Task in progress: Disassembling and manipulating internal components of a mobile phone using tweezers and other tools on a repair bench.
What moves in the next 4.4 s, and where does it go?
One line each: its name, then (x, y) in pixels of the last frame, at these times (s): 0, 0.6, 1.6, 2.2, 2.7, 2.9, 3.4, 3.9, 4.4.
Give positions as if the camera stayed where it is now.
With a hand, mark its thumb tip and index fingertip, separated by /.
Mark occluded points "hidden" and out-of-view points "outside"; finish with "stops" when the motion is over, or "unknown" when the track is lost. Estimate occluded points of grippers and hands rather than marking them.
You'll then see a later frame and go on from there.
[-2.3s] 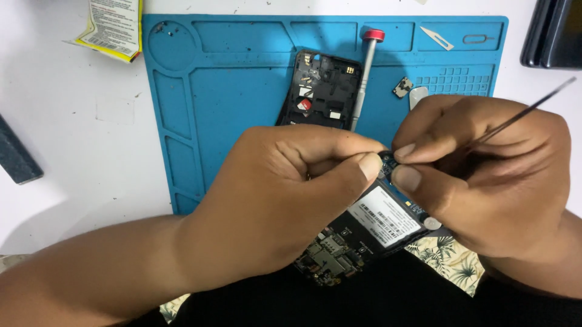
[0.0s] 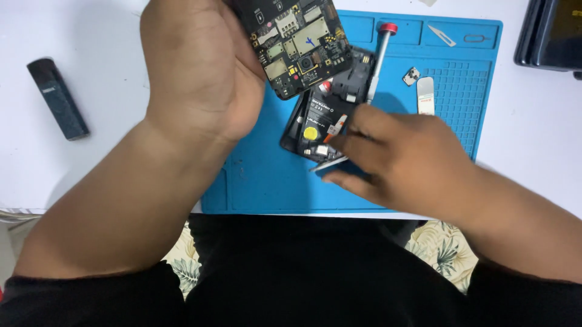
phone body with exposed circuit board: hidden (284, 28) (285, 70) (292, 72) (270, 66) stops
black plastic phone midframe: (335, 107) (341, 121) (333, 137) (351, 144) (372, 138) (378, 128) (376, 129) (373, 135) (373, 125)
metal tweezers: (333, 163) (336, 170) (378, 95) (397, 84) (424, 81) (435, 69) (379, 124) (364, 129) (392, 90)
right hand: (332, 181)/(337, 141) (343, 186)/(345, 157) (366, 96)/(366, 88) (390, 92)/(399, 97) (407, 87)/(414, 86) (404, 82)/(413, 65) (384, 120)/(376, 94) (387, 112)/(378, 102) (436, 51)/(442, 61)

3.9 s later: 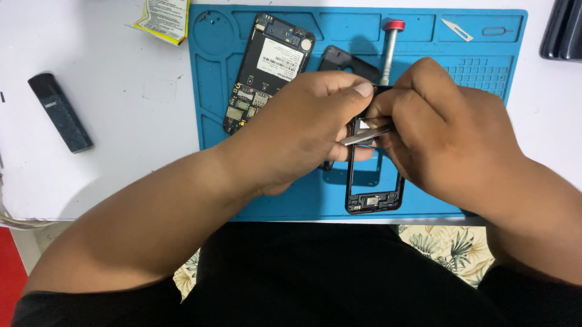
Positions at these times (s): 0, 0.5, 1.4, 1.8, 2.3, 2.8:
black plastic phone midframe: (377, 151) (378, 140) (375, 135) (379, 135) (385, 133) (385, 125)
metal tweezers: (370, 135) (401, 92) (457, 17) (425, 60) (380, 122) (415, 84)
left hand: (371, 83)/(374, 119) (365, 75)/(377, 79) (361, 69)/(380, 85) (365, 69)/(384, 87) (360, 77)/(379, 77) (352, 69)/(375, 66)
right hand: (395, 117)/(385, 107) (450, 52)/(457, 63) (466, 30)/(474, 33) (401, 91)/(414, 68) (379, 113)/(374, 106) (393, 90)/(396, 76)

